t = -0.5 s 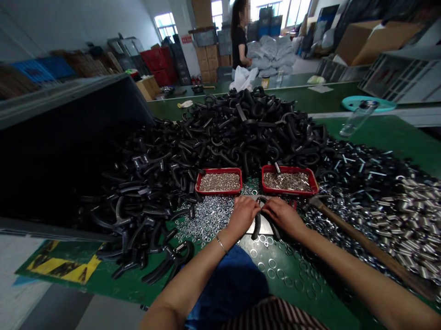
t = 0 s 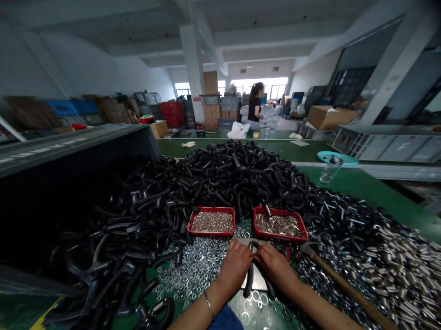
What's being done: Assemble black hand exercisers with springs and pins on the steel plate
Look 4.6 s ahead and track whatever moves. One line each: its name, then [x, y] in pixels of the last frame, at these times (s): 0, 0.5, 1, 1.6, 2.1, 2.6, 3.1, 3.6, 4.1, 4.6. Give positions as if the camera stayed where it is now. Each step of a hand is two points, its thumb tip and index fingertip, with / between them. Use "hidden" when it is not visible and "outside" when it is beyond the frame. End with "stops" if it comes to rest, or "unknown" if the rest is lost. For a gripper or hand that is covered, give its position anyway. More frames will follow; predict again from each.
wooden-handled hammer: [345, 286] [345, 286] [348, 292] [325, 293] [293, 287] [304, 308] [307, 310] [308, 309] [309, 305] [307, 303]
left hand: [252, 257]/[252, 258] [250, 260]/[253, 259] [248, 265]/[254, 257] [246, 267]/[249, 260] [236, 245]/[238, 241] [209, 219]/[212, 218] [223, 222]/[223, 221] [250, 243]/[252, 246] [252, 245]/[253, 248] [252, 249]/[253, 252]
right hand: [257, 257]/[256, 260] [260, 263]/[252, 260] [319, 273]/[317, 264] [307, 280]/[310, 282] [272, 268]/[275, 272] [283, 275]/[288, 287] [288, 277]/[291, 288] [287, 277]/[292, 290] [289, 275]/[293, 288] [287, 273]/[291, 286]

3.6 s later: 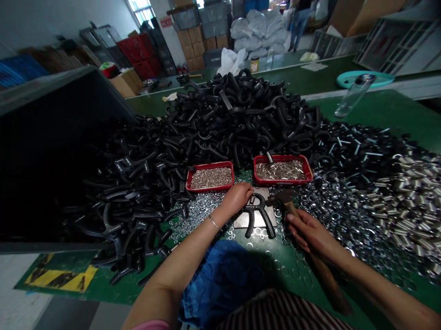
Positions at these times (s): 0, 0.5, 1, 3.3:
wooden-handled hammer: [308, 243] [309, 241] [308, 240] [344, 207]
left hand: [251, 191]/[252, 193] [253, 192]/[254, 195] [253, 196]/[254, 198] [167, 223]/[173, 216]
right hand: [288, 215]/[292, 224] [289, 213]/[293, 223] [287, 213]/[291, 221] [319, 205]/[315, 193]

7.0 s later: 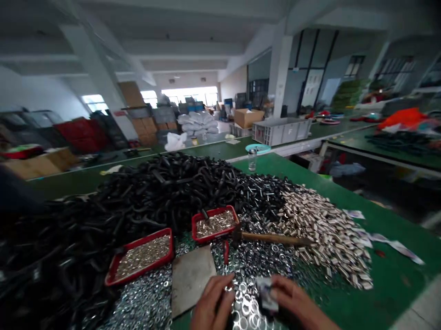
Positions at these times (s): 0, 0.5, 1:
small white packet: [266, 293] [210, 314] [213, 313]
left hand: [225, 291]/[228, 282] [210, 303]/[207, 307] [205, 300]/[210, 304]
right hand: [276, 281]/[269, 277] [211, 304]/[214, 307] unknown

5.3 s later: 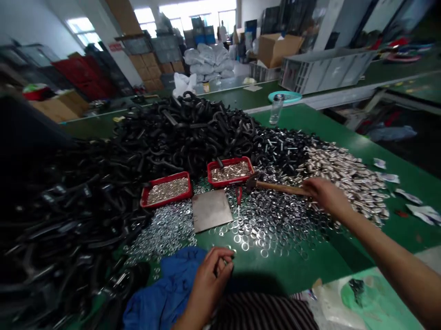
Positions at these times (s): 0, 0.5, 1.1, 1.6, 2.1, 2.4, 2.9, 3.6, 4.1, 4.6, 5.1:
metal coil spring: hidden hidden [228, 209] [210, 211] [212, 215] [213, 213] [209, 195] [214, 201] [213, 205] [220, 197] [218, 205]
black exerciser handle: hidden hidden hidden hidden hidden hidden hidden hidden [133, 227] [207, 200] [218, 220]
left hand: [232, 260]/[234, 255] [171, 224]/[177, 221] [183, 233]/[186, 232] [187, 219]/[190, 218] [209, 215]/[211, 214] [208, 217]/[210, 215] [165, 192]/[168, 191] [138, 224]/[143, 224] [127, 231]/[131, 226] [210, 205]/[207, 194] [223, 223]/[222, 211]

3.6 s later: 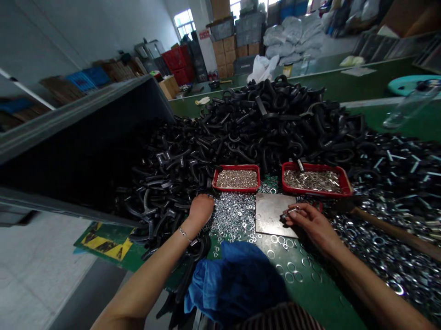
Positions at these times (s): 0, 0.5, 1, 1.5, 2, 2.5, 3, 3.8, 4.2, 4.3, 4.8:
metal coil spring: [292, 212] [292, 216] [308, 213] [300, 220] [227, 199] [266, 204] [273, 209] [275, 210] [270, 208] [271, 205] [268, 205]
black exerciser handle: hidden [205, 204] [283, 207] [296, 237] [238, 224] [275, 223] [284, 226] [283, 236] [282, 236] [283, 232] [276, 232]
black-knobbed adjusting screw: hidden hidden hidden hidden hidden hidden hidden hidden hidden [356, 209] [298, 225]
left hand: [209, 203]/[210, 203] [201, 206]/[204, 203] [285, 215]/[283, 200] [306, 245]/[302, 229] [237, 205]/[240, 207] [275, 205]/[277, 207] [283, 210]/[284, 215] [288, 213]/[288, 220] [282, 209]/[282, 215] [281, 206]/[282, 213] [279, 207]/[282, 212]
right hand: [292, 213]/[290, 209] [293, 217]/[291, 212] [310, 212]/[309, 208] [301, 219]/[299, 217] [260, 222]/[259, 224] [286, 215]/[281, 215] [288, 230]/[286, 221] [425, 196]/[408, 192] [421, 200]/[411, 195] [370, 209]/[361, 203] [302, 230]/[298, 224]

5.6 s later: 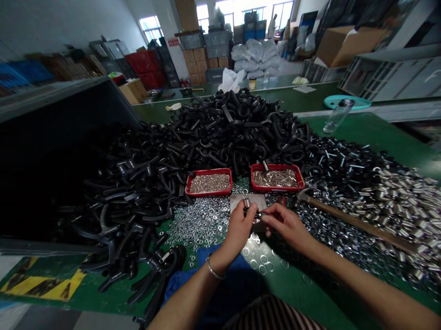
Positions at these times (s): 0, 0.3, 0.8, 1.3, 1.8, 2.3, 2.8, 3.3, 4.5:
wooden-handled hammer: [353, 221] [353, 221] [353, 221] [353, 221] [353, 221] [350, 218] [350, 217] [316, 222] hidden
metal coil spring: [247, 203] [249, 208] [244, 202] [250, 205] [256, 207] [261, 209] [261, 209] [261, 209] [269, 201]
black exerciser handle: [252, 218] [251, 219] [249, 218] [254, 216] [253, 214] [253, 212] [253, 212] [253, 213] [262, 212]
left hand: [256, 205]/[257, 209] [256, 209]/[254, 214] [251, 205]/[252, 210] [257, 205]/[257, 210] [262, 207]/[256, 204] [265, 178]/[267, 180] [259, 174]/[259, 175] [253, 202]/[251, 205] [273, 226]/[256, 199]
right hand: [264, 217]/[263, 218] [263, 210]/[262, 235] [258, 214]/[257, 224] [262, 213]/[260, 231] [270, 220]/[268, 219] [328, 211]/[325, 208] [332, 214]/[334, 210] [297, 217]/[296, 218] [267, 205]/[258, 207]

